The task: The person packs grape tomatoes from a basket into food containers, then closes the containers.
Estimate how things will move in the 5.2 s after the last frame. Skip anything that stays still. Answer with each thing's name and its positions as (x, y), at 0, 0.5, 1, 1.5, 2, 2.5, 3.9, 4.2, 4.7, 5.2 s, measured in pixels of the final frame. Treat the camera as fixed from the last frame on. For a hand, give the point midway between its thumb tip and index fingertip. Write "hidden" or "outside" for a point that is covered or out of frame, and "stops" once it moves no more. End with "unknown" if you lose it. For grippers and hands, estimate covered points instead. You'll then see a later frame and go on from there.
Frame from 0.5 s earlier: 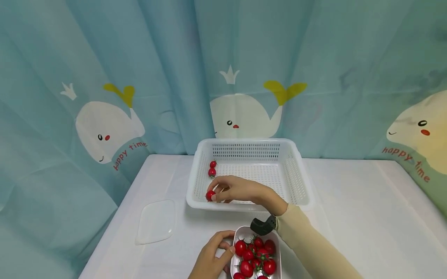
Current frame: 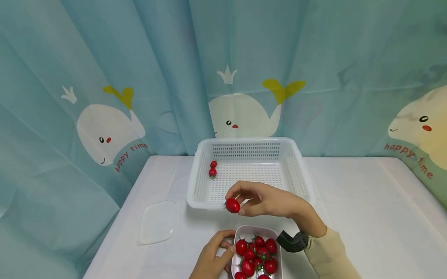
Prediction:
red grape tomato: (233, 205) (240, 232) (253, 276) stops
right hand: (233, 208) (244, 234) (245, 250) (247, 247) (246, 242) (239, 231) (215, 164) (215, 159) (210, 166) (208, 170)

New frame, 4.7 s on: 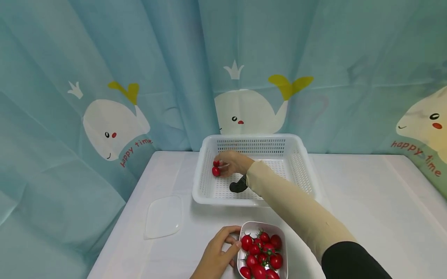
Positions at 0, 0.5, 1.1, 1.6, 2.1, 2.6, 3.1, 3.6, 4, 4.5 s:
red grape tomato: (217, 164) (217, 168) (223, 166) (237, 176) (249, 214) (255, 228) (257, 239) (257, 241) (257, 240) hidden
right hand: (215, 162) (213, 167) (219, 164) (234, 177) (246, 214) (254, 229) (255, 241) (256, 248) (253, 248) (254, 241)

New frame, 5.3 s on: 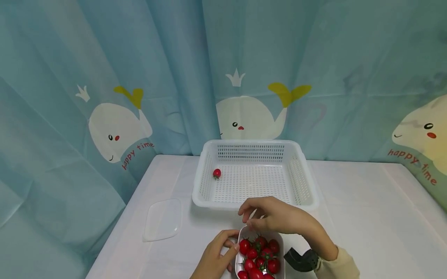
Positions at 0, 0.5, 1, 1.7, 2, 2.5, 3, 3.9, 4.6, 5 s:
red grape tomato: (217, 174) (217, 174) (217, 174) (217, 174) (217, 174) (217, 170) (215, 178) (227, 181) (249, 207) (255, 232)
right hand: (244, 222) (243, 192) (238, 182) (221, 172) (217, 175) (216, 177) (212, 178) (225, 183) (248, 207) (253, 232)

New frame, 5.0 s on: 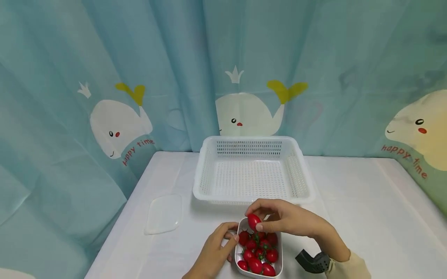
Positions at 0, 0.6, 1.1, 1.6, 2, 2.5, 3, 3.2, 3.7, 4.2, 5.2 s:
red grape tomato: (254, 222) (255, 240) (254, 243) (254, 243) (252, 250) (252, 250) (252, 250) (252, 250) (252, 250) (252, 250) hidden
clear plastic container lid: (164, 214) (164, 214) (164, 214) (164, 214) (164, 214) (164, 214) (164, 213) (166, 213) (168, 214) (170, 219) (210, 215)
left hand: (241, 231) (239, 230) (223, 223) (196, 208) (179, 201) (157, 206) (152, 210) (153, 209) (146, 213) (149, 219) (180, 222)
right hand: (252, 223) (253, 245) (251, 251) (253, 252) (244, 241) (202, 230) (181, 229) (181, 228) (181, 228) (186, 231) (230, 217)

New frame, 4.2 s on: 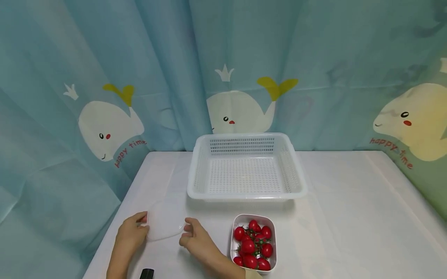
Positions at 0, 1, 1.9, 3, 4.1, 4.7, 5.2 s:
clear plastic container lid: (166, 220) (205, 216) (256, 241) (250, 246) (252, 242) stops
left hand: (144, 221) (175, 224) (230, 239) (239, 221) (237, 222) (243, 216) (246, 217)
right hand: (181, 231) (225, 216) (280, 230) (262, 228) (263, 220) (262, 215) (260, 217)

